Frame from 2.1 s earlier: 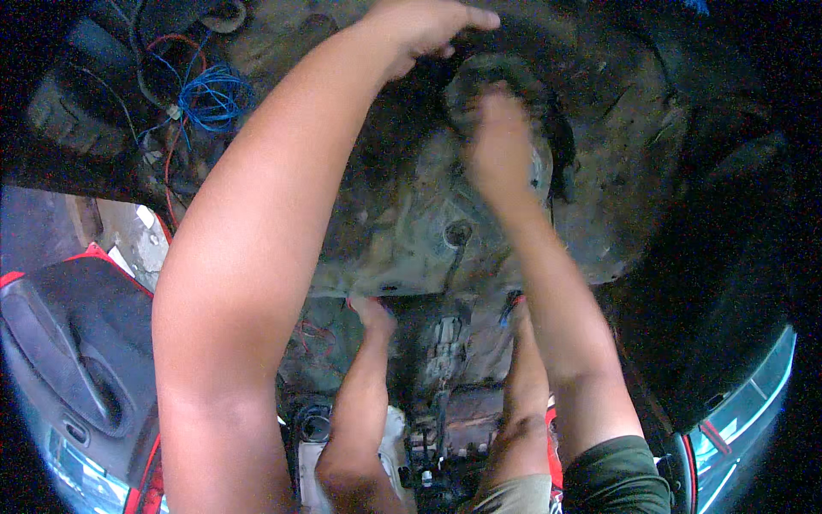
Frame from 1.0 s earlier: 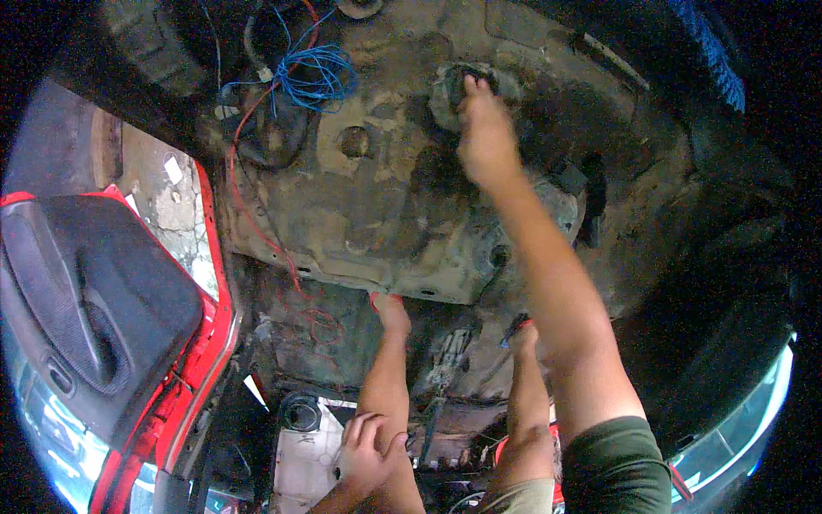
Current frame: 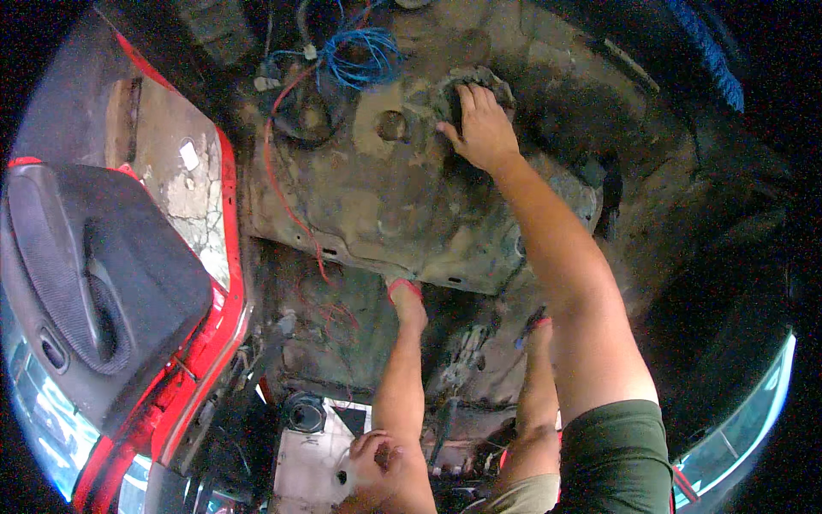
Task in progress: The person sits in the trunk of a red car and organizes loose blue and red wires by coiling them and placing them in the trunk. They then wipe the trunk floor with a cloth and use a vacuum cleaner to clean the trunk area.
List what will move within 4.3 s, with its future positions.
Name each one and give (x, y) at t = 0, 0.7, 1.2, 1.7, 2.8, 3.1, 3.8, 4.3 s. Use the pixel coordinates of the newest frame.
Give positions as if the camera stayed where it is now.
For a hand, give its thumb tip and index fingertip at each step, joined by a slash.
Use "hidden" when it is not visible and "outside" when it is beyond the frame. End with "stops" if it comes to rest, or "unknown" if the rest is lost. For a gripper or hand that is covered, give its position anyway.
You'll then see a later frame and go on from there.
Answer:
dirty gray cloth: (473, 95) (496, 99) (437, 123) (464, 143) (435, 77) (457, 169) (180, 211) hidden
left hand: (402, 449)/(387, 439) (397, 444)/(386, 435) (399, 444)/(387, 436) (400, 445)/(387, 437) (405, 445)/(391, 440) (408, 444)/(395, 438) (395, 430)/(381, 424) (367, 422)/(359, 417)
right hand: (457, 117)/(462, 85) (497, 122)/(487, 94) (445, 164)/(415, 134) (475, 177)/(457, 145) (457, 103)/(443, 81) (461, 176)/(462, 158) (219, 329)/(210, 275) (505, 373)/(507, 369)

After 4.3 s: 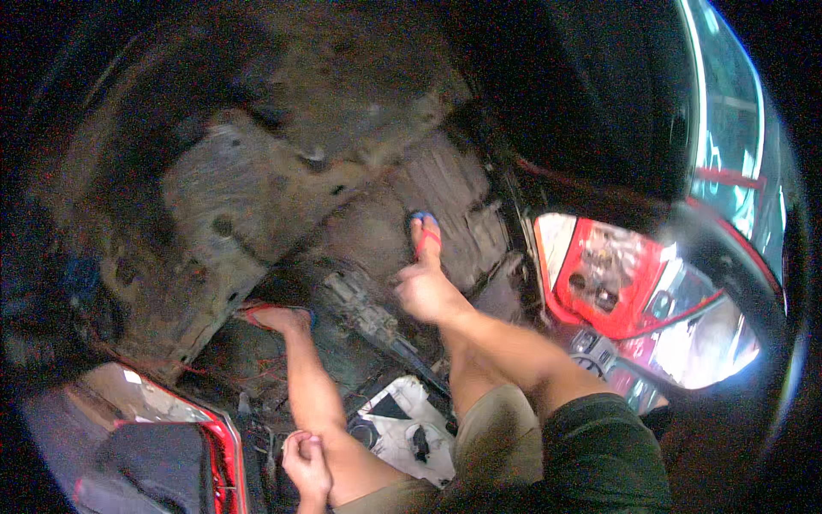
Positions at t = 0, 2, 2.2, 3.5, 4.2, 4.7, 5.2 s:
red car door without inner panel: (623, 283) hidden (633, 230) (685, 193) (734, 224) (756, 228) (768, 218)
left hand: (313, 441)/(308, 440) (553, 217)/(553, 209) (555, 213)/(553, 209) (554, 214)/(547, 214) (766, 165)/(755, 165) (766, 177)/(756, 178) (763, 164)/(761, 186)

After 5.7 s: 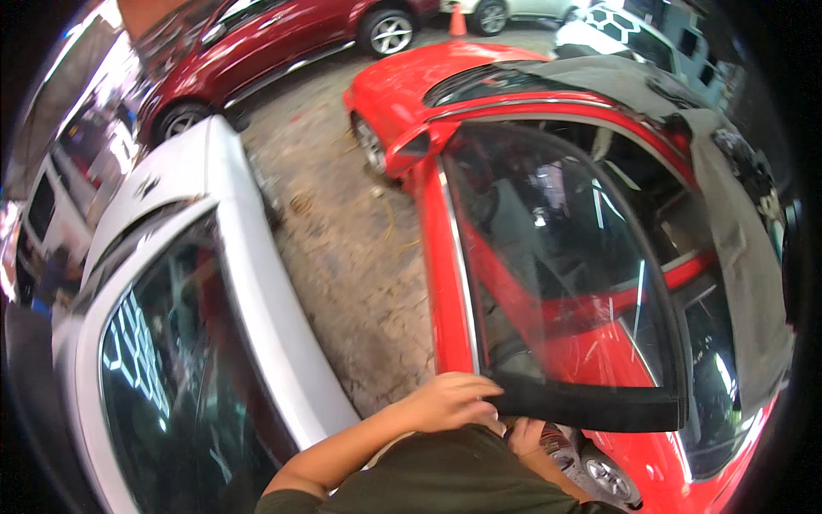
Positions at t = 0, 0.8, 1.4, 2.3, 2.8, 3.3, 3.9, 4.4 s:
red car door without inner panel: (527, 283) (505, 274) (491, 280) (497, 297) (507, 298) (502, 316) (507, 253) (476, 255)
left hand: (487, 412)/(498, 391) (308, 241)/(305, 244) (317, 242)/(314, 247) (354, 231)/(353, 237) (355, 255)/(352, 256) (377, 270)/(372, 272) (414, 318)/(412, 317) (427, 375)/(422, 369)
right hand: (511, 420)/(523, 398) (525, 416)/(535, 435) (523, 424)/(514, 449) (499, 421)/(503, 427) (498, 405)/(509, 415) (489, 409)/(499, 416) (478, 389)/(490, 389) (507, 419)/(515, 414)

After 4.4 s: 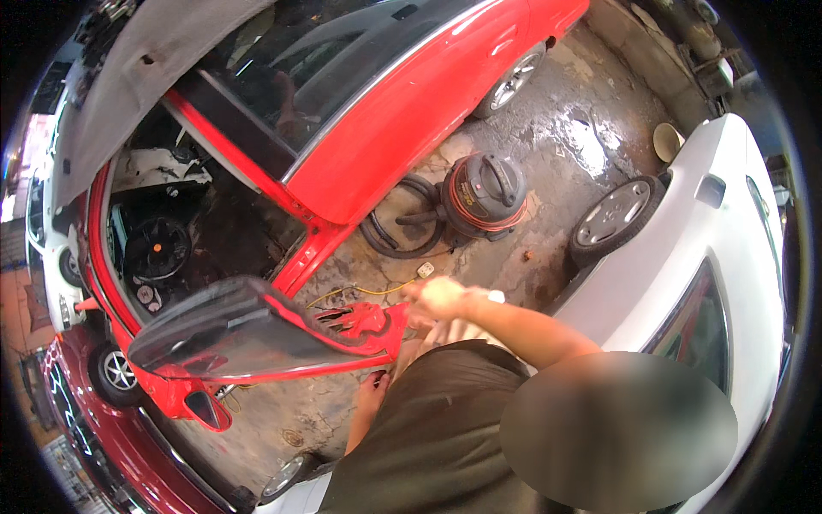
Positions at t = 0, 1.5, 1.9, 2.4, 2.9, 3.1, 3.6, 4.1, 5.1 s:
red car door without inner panel: (270, 341) (292, 414) (313, 409) (391, 398) stops
black plug on orange power cord: hidden hidden hidden hidden (439, 237) (443, 242) (414, 271) (421, 267) (407, 265)
left hand: (388, 375)/(386, 373) (408, 348)/(389, 347) (407, 353)/(390, 356) (402, 309)/(391, 312) (451, 241)/(453, 245) (446, 240)/(446, 244) (419, 264)/(417, 268) (432, 264)/(430, 268) (396, 235)/(381, 242)
right hand: (413, 312)/(411, 295) (501, 151)/(520, 141) (505, 146)/(522, 136) (505, 139)/(523, 131) (520, 120)/(533, 113) (520, 118)/(530, 110) (522, 117)/(534, 109) (523, 118)/(537, 108) (523, 125)/(537, 115)

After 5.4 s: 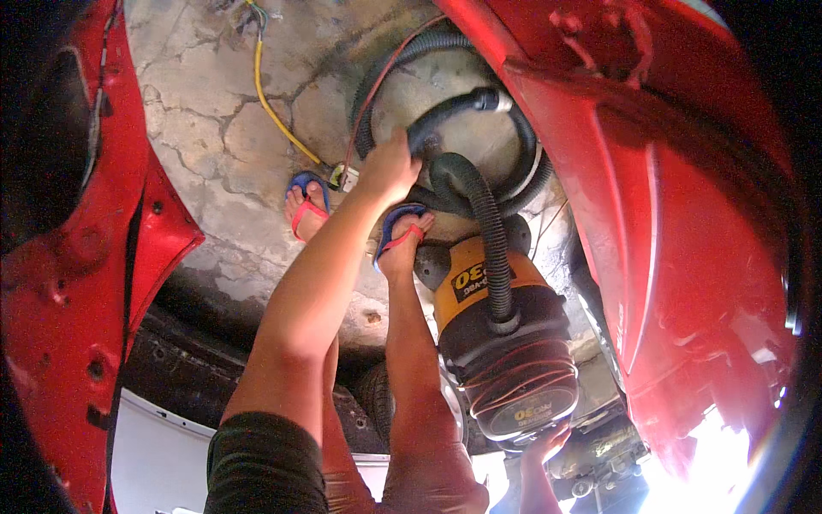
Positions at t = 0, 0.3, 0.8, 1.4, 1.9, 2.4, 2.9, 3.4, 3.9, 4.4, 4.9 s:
black vacuum hose with nozzle: (456, 118) (432, 220) outside outside hidden outside (580, 47) (589, 58) (635, 0) hidden hidden
left hand: (406, 161)/(393, 140) (284, 305)/(268, 278) unknown
right hand: (568, 422)/(566, 419) (555, 396)/(587, 385) (487, 504)/(489, 484) outside/(373, 474) unknown

